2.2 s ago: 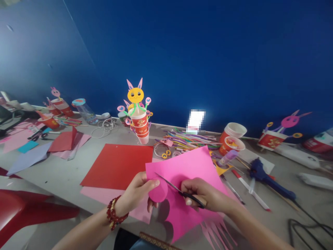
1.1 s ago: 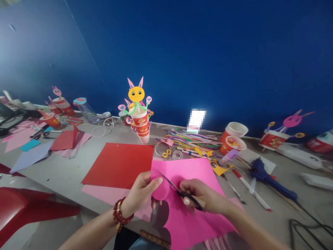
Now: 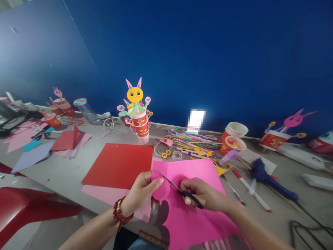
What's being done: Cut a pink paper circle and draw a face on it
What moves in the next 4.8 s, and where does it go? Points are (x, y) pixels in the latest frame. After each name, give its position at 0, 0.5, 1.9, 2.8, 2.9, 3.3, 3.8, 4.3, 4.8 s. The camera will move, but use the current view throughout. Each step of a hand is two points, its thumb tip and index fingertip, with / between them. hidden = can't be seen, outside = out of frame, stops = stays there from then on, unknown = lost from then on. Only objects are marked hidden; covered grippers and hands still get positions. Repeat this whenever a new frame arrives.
bright pink paper sheet: (196, 201) (196, 202) (199, 207) (200, 211) stops

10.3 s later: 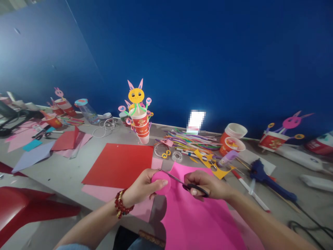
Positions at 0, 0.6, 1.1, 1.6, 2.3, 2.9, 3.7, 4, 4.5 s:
left hand: (168, 181)/(160, 192) (166, 181)/(159, 191) (169, 183)/(160, 195) (168, 185)/(159, 195) (167, 185)/(159, 195) (166, 185)/(159, 193) (166, 187)/(157, 196) (165, 187)/(158, 196) (166, 191)/(157, 197)

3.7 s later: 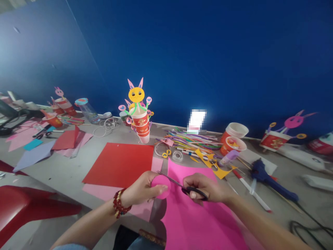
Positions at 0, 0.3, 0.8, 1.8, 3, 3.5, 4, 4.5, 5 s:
black-handled scissors: (185, 188) (185, 188) (185, 189) (194, 181) (261, 220) (262, 222) (252, 207) (242, 194) (236, 181)
bright pink paper sheet: (199, 210) (199, 210) (196, 207) (196, 207) (195, 199) (102, 151) (113, 167) (115, 163) (115, 163)
pink paper circle: (161, 187) (161, 187) (160, 188) (166, 193) (229, 222) (230, 223) (224, 207) (218, 193) (211, 180)
light pink paper with jagged cutouts: hidden hidden hidden hidden (239, 240) (239, 240) (239, 240) (239, 240) (234, 200)
left hand: (166, 187)/(158, 196) (166, 187)/(158, 196) (166, 190)/(158, 197) (173, 196)/(163, 200) (164, 166)/(162, 167) (94, 191)/(93, 181) (117, 199)/(118, 198) (168, 222)/(177, 216) (207, 211)/(215, 188)
right hand: (188, 196)/(193, 196) (187, 195)/(194, 196) (189, 198)/(194, 196) (187, 201)/(189, 190) (238, 227)/(238, 214) (239, 225)/(237, 214) unknown

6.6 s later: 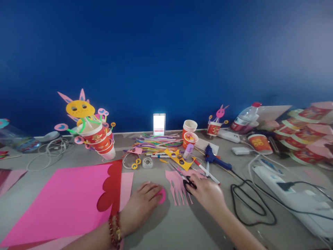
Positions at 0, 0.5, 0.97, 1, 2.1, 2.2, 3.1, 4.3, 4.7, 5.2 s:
white marker with blue tip: (160, 156) (160, 156) (159, 154) (159, 152) (183, 218) (188, 218) (173, 185) (169, 189) stops
white marker cap: (153, 156) (153, 156) (150, 155) (150, 154) (151, 228) (149, 227) (144, 170) stops
left hand: (156, 203)/(166, 197) (155, 205)/(166, 198) (158, 207)/(163, 200) (158, 206)/(162, 198) (163, 230)/(150, 227) (153, 231)/(141, 235) (149, 215)/(156, 202) (151, 214)/(155, 205) stops
right hand: (189, 183)/(191, 184) (174, 166)/(176, 169) (160, 155)/(160, 154) (160, 153)/(160, 152) (163, 211)/(174, 221) (186, 203)/(194, 213) (163, 187)/(165, 189) (161, 190)/(162, 193) stops

